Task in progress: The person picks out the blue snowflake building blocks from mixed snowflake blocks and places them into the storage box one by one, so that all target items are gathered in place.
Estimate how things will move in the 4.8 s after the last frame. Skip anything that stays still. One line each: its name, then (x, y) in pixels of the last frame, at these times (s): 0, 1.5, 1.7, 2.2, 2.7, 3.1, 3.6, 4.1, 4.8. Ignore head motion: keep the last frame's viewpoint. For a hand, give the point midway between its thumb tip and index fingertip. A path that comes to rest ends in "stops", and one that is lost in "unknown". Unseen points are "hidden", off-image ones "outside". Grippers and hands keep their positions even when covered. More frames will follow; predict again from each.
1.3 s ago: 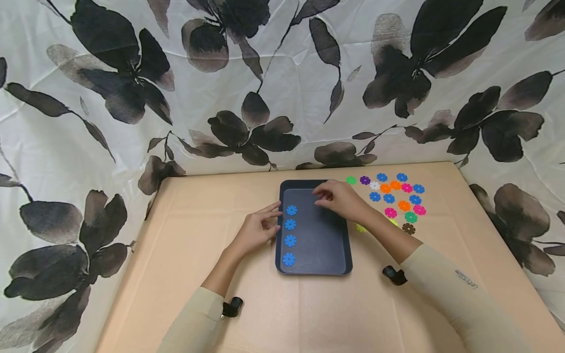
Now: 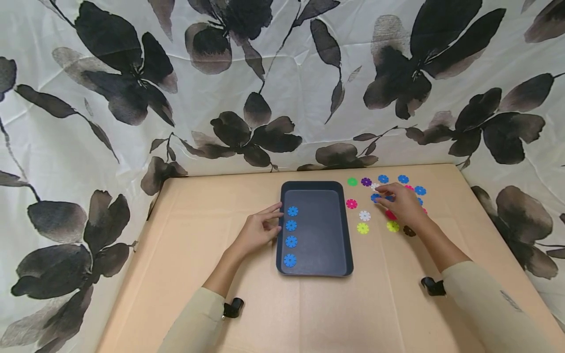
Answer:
blue snowflake block: (375, 198) (375, 196) (376, 196) (375, 195) (368, 189) (355, 184) (333, 185) (315, 191) (305, 197)
right hand: (376, 197) (374, 197) (375, 198) (374, 197) (368, 190) (356, 184) (333, 184) (314, 191) (303, 196)

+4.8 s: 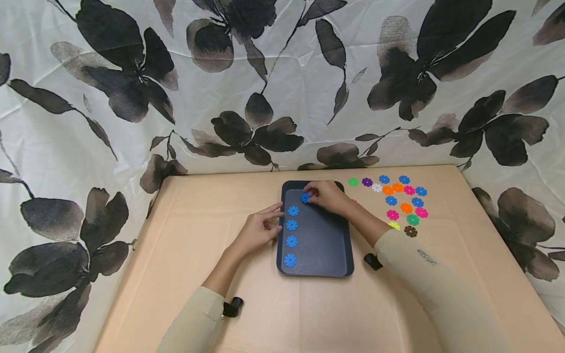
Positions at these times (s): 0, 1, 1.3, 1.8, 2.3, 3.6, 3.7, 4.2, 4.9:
blue snowflake block: (306, 198) (298, 199) stops
right hand: (304, 196) (296, 198) (295, 199) (295, 198) (297, 199) (358, 189) (364, 191) (386, 197) (391, 200)

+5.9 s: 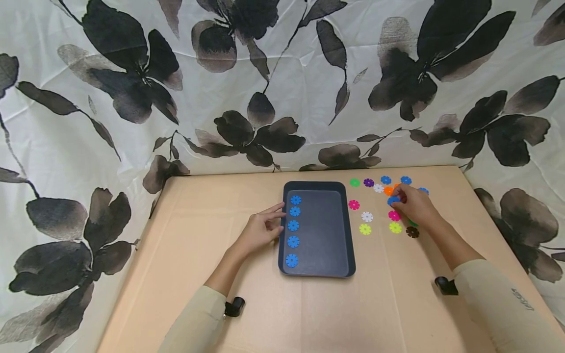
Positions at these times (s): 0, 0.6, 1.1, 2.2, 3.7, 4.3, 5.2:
blue snowflake block: (393, 200) (384, 199) (363, 198) (318, 235) (310, 259) stops
right hand: (392, 202) (384, 199) (363, 199) (316, 235) (308, 259) (317, 244) (377, 210)

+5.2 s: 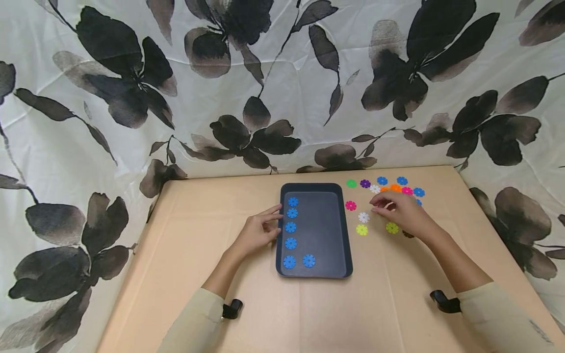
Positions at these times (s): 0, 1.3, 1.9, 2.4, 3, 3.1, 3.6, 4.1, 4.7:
blue snowflake block: (418, 202) (416, 201) (415, 201) (416, 200) (406, 198) (403, 197) (376, 194) (348, 203) (320, 224)
right hand: (373, 210) (417, 202) (416, 202) (414, 202) (407, 194) (403, 193) (375, 191) (346, 202) (317, 223)

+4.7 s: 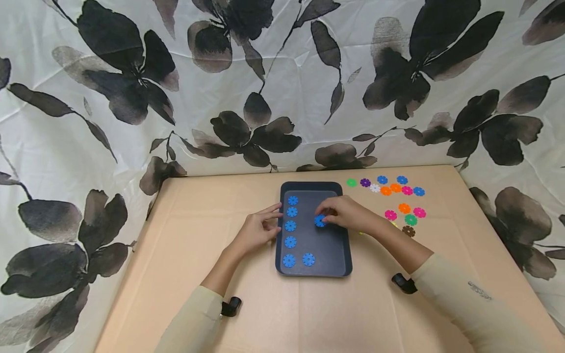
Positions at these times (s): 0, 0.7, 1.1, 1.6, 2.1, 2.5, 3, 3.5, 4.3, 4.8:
blue snowflake block: (320, 221) (309, 237) (308, 239) (309, 241) stops
right hand: (317, 220) (306, 236) (305, 238) (305, 241) (306, 242) (309, 238) (335, 222) (379, 200) (420, 188) (421, 191)

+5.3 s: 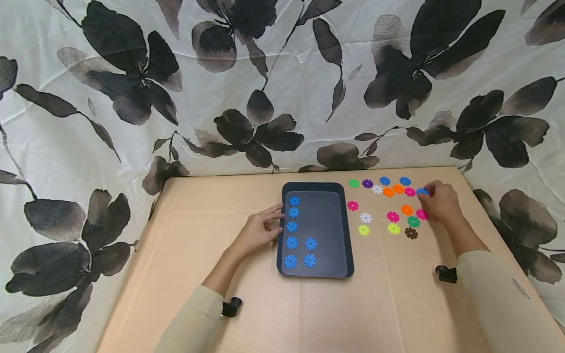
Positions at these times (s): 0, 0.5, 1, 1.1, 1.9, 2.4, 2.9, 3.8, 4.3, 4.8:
blue snowflake block: (423, 192) (424, 193) (419, 191) (417, 189) (375, 186) (341, 197) (320, 216) (311, 225) stops
right hand: (425, 193) (429, 193) (423, 190) (420, 189) (379, 186) (343, 196) (319, 213) (307, 222) stops

